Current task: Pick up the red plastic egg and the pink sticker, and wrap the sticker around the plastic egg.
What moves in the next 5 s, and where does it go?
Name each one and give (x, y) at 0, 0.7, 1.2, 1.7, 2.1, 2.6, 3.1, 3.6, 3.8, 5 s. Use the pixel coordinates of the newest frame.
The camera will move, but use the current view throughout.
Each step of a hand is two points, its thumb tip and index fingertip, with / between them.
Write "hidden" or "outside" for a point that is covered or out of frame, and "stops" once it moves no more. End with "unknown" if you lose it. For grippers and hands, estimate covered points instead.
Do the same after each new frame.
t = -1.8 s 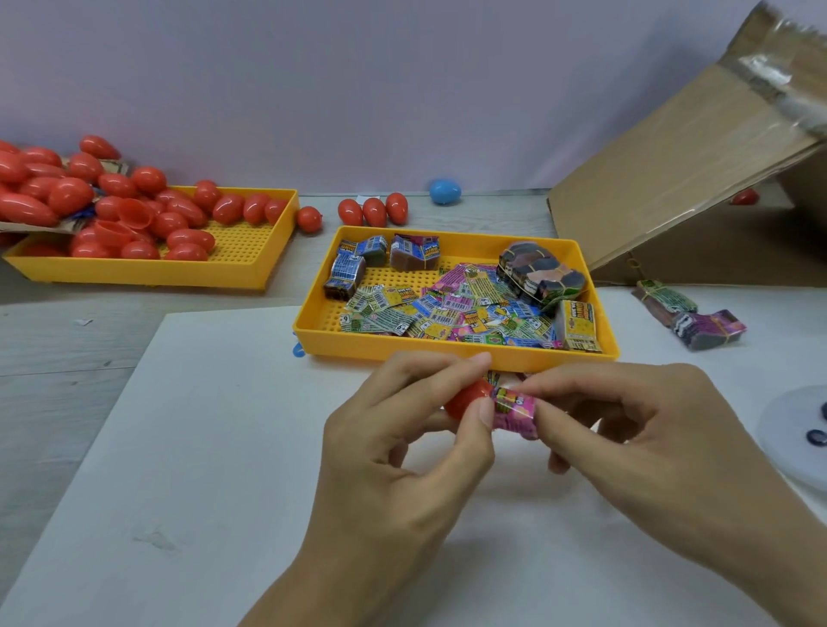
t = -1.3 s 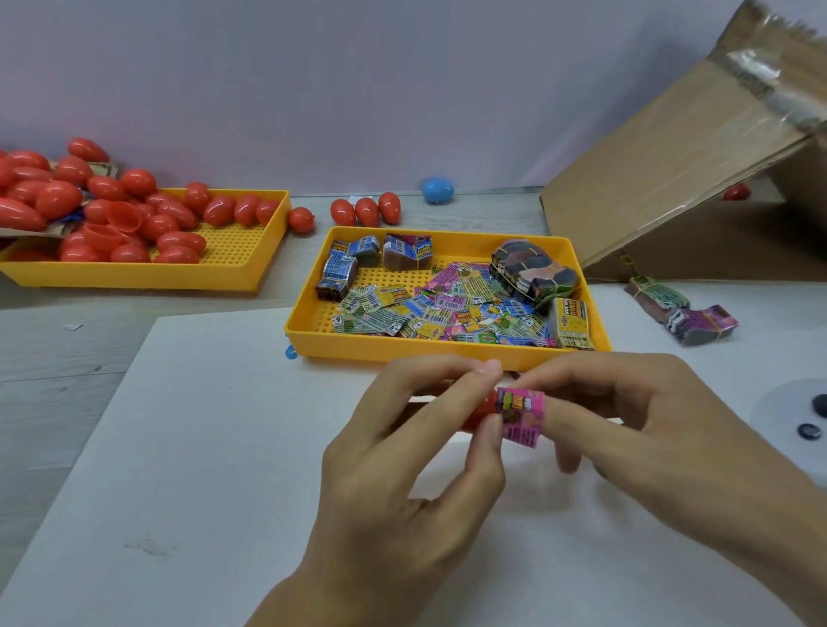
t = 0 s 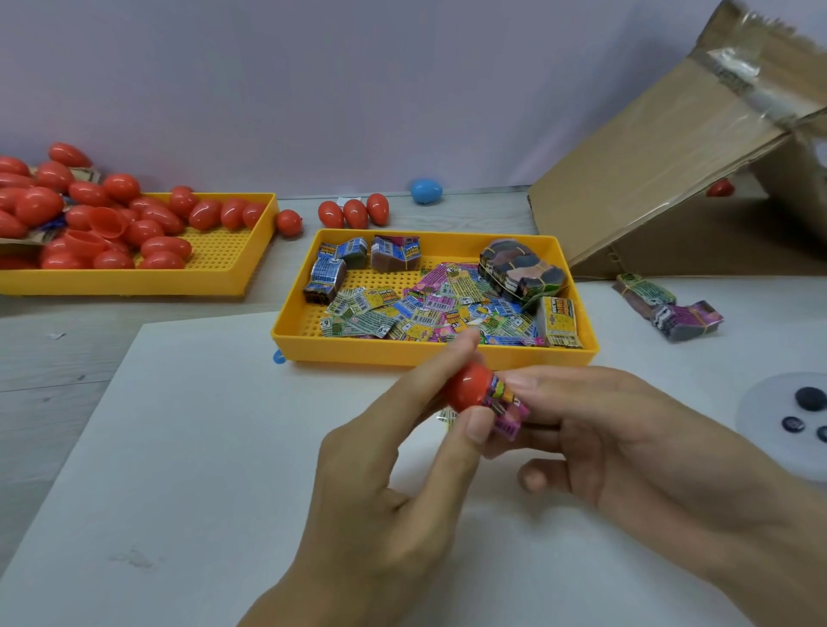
red plastic egg: (473, 389) (480, 389) (431, 370) (451, 385) (447, 382) (457, 388) (461, 389) (477, 399) (475, 394) (471, 431)
pink sticker sleeve: (507, 407) (513, 408) (465, 383) (489, 391) (482, 387) (483, 386) (493, 396) (505, 412) (506, 405) (467, 432)
left hand: (471, 374)/(475, 344) (479, 411)/(459, 331) (431, 380)/(427, 351) (462, 408)/(447, 370) (456, 401)/(451, 359) (465, 414)/(456, 370) (475, 420)/(465, 352) (483, 417)/(471, 330) (482, 420)/(461, 352) (471, 400)/(467, 415)
right hand: (513, 388)/(469, 407) (515, 387)/(457, 394) (507, 388)/(493, 372) (496, 403)/(502, 406) (509, 405)/(491, 400) (511, 409)/(482, 398) (513, 367)/(472, 395) (506, 388)/(472, 411) (505, 384)/(463, 408) (465, 485)/(445, 383)

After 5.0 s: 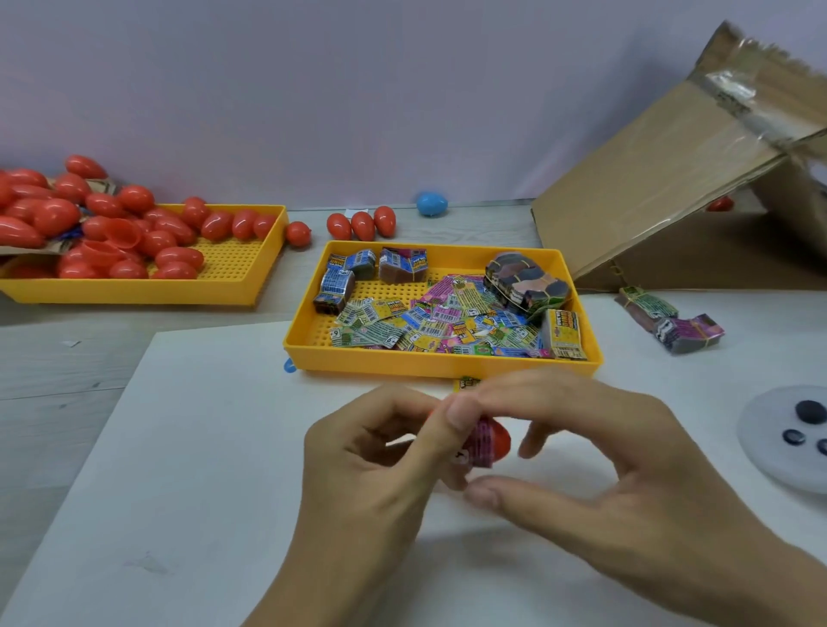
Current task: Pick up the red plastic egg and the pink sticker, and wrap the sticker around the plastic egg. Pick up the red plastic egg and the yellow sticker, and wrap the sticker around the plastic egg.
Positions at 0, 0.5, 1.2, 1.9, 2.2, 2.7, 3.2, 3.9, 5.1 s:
red plastic egg: (482, 441) (477, 401) (707, 166) hidden hidden hidden hidden hidden hidden
pink sticker sleeve: (478, 442) (482, 396) (731, 172) hidden hidden hidden hidden hidden hidden
red plastic egg: (180, 259) (180, 259) (180, 259) (180, 259) (180, 259) (259, 277) (410, 312) (473, 407) (459, 387)
left hand: (482, 411)/(477, 425) (502, 439)/(476, 400) (429, 387)/(435, 397) (456, 377)/(449, 377) (330, 341)/(337, 330) (196, 261)/(161, 245) (442, 347)/(420, 291) (426, 355)/(470, 397) (446, 417)/(445, 343)
right hand: (476, 494)/(456, 394) (534, 380)/(496, 423) (755, 177)/(716, 173) (653, 241)/(625, 266) (401, 470)/(398, 452) (428, 456)/(409, 451) (472, 383)/(454, 396) (491, 379)/(476, 391) (467, 399)/(464, 368)

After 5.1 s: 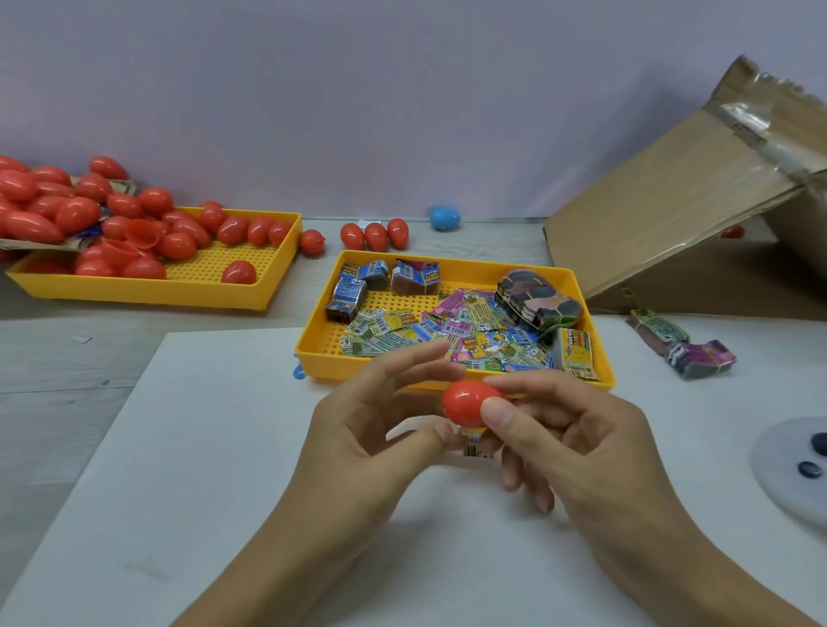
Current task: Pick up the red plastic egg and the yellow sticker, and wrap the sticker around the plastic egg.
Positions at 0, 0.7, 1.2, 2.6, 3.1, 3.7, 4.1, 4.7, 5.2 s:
red plastic egg: (473, 402) (477, 408) (428, 374) (437, 412) (428, 423) (424, 418) (441, 433) (447, 410) (453, 419)
yellow sticker sleeve: (476, 440) (476, 440) (477, 418) (480, 398) (479, 425) (472, 402) (486, 422) (494, 399) (485, 412)
left hand: (457, 432)/(460, 357) (460, 435)/(454, 348) (427, 393)/(428, 364) (474, 417)/(468, 410) (484, 447)/(465, 438) (478, 441)/(457, 426) (499, 462)/(485, 437) (480, 440)/(466, 386) (482, 444)/(480, 395)
right hand: (481, 414)/(478, 384) (478, 430)/(479, 389) (475, 454)/(475, 399) (519, 425)/(496, 380) (481, 464)/(467, 388) (494, 440)/(490, 399) (501, 439)/(480, 426) (508, 418)/(492, 407) (497, 430)/(489, 432)

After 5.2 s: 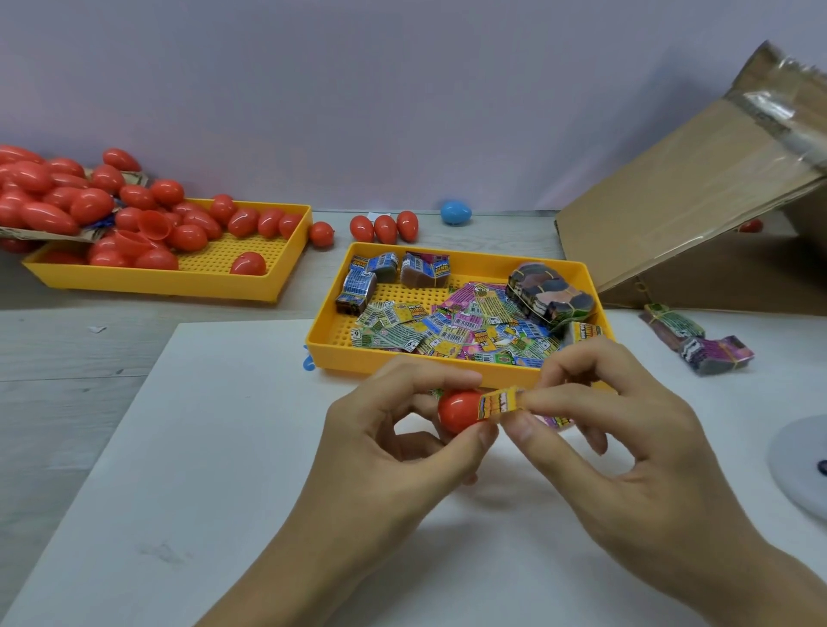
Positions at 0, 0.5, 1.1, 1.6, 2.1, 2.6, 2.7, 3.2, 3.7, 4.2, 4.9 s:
red plastic egg: (464, 411) (467, 416) (463, 415) (457, 410) (464, 418) (476, 424) (475, 424) (471, 419) (490, 423) (497, 415) (507, 415)
yellow sticker sleeve: (498, 403) (503, 399) (498, 406) (493, 406) (510, 421) (519, 426) (517, 427) (509, 427) (522, 446) (523, 436) (525, 428)
left hand: (493, 436)/(491, 387) (499, 438)/(496, 388) (487, 429)/(495, 398) (476, 422)/(481, 386) (486, 429)/(492, 381) (496, 440)/(495, 388) (493, 442)/(493, 389) (488, 430)/(491, 377) (496, 439)/(499, 379) (501, 436)/(504, 364) (515, 447)/(487, 354)
right hand: (509, 422)/(501, 424) (504, 421)/(502, 410) (504, 433)/(496, 424) (532, 400)/(503, 398) (530, 421)/(534, 388) (524, 418)/(515, 404) (522, 426)/(512, 414) (500, 442)/(490, 416) (517, 419)/(477, 447) (524, 402)/(470, 439) (525, 395)/(480, 428)

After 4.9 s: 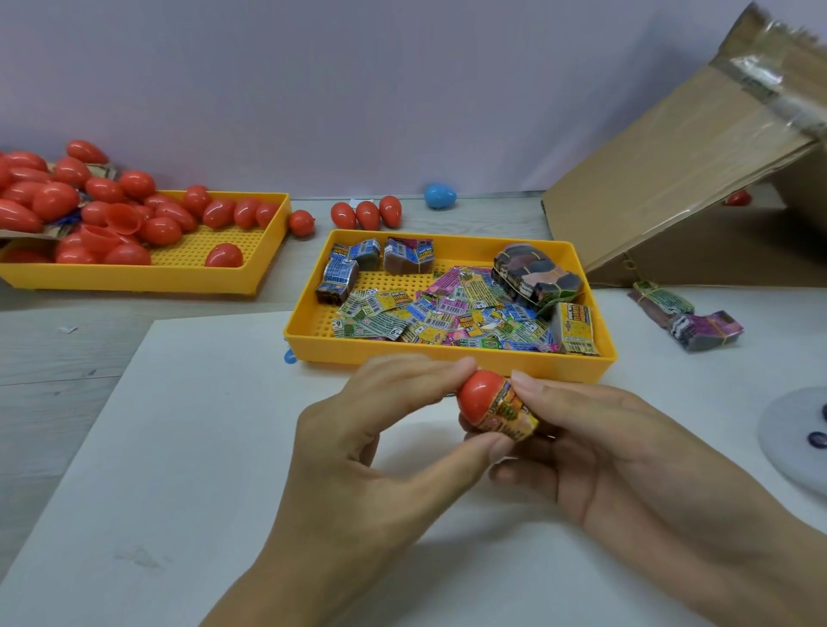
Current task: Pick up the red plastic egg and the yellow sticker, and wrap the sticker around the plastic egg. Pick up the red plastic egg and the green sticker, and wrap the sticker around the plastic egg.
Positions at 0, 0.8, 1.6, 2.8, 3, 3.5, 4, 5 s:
red plastic egg: (490, 401) (494, 418) (466, 398) (549, 346) (797, 128) hidden hidden hidden
yellow sticker sleeve: (509, 414) (503, 421) (471, 396) (554, 349) (810, 130) hidden hidden hidden
red plastic egg: (224, 256) (224, 256) (224, 256) (224, 256) (224, 256) (224, 256) (284, 290) (482, 402)
left hand: (499, 434)/(467, 339) (502, 444)/(488, 356) (470, 424)/(466, 368) (439, 429)/(445, 368) (444, 435)/(444, 374) (438, 423)/(457, 387) (245, 243)/(232, 210) (538, 454)/(510, 377)
right hand: (507, 380)/(463, 416) (509, 424)/(474, 368) (490, 433)/(483, 373) (516, 383)/(556, 308) (737, 169)/outside outside/(798, 96) (450, 415)/(427, 411) (493, 355)/(462, 381)

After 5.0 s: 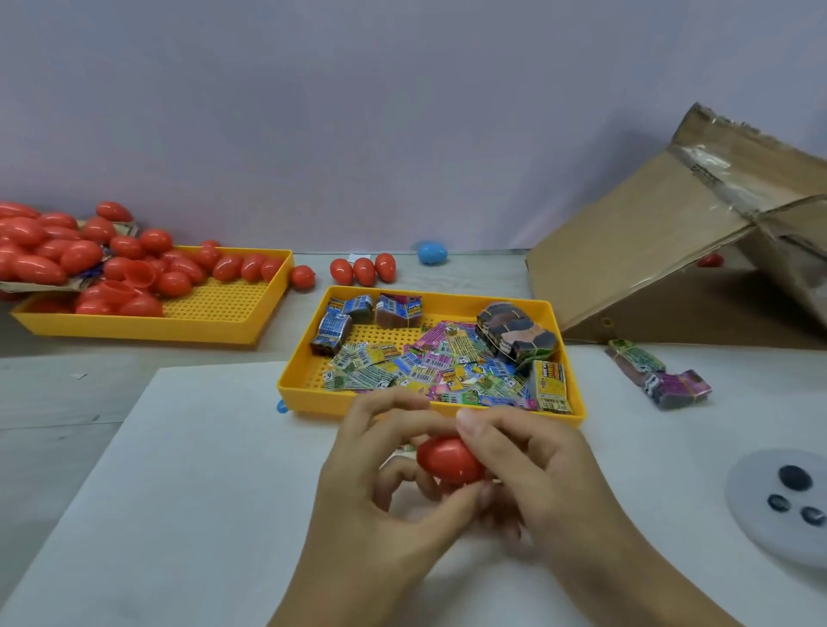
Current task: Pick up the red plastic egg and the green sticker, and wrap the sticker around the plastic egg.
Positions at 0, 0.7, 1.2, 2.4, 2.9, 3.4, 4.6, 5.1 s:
red plastic egg: (451, 460) (442, 430) (433, 423) (442, 427) (414, 411) (371, 399) (358, 461) (358, 461)
green sticker sleeve: (407, 447) (407, 447) hidden hidden hidden (422, 470) (422, 439) (432, 440)
left hand: (501, 512)/(475, 438) (454, 468)/(431, 397) (433, 418)/(435, 407) (435, 464)/(433, 414) (415, 436)/(416, 380) (362, 413)/(370, 381) (430, 434)/(434, 455) (440, 449)/(436, 455)
right hand: (459, 417)/(434, 439) (470, 411)/(443, 420) (448, 456)/(437, 397) (445, 437)/(449, 412) (447, 455)/(463, 386) (424, 503)/(416, 466) (469, 421)/(441, 444) (441, 477)/(439, 459)

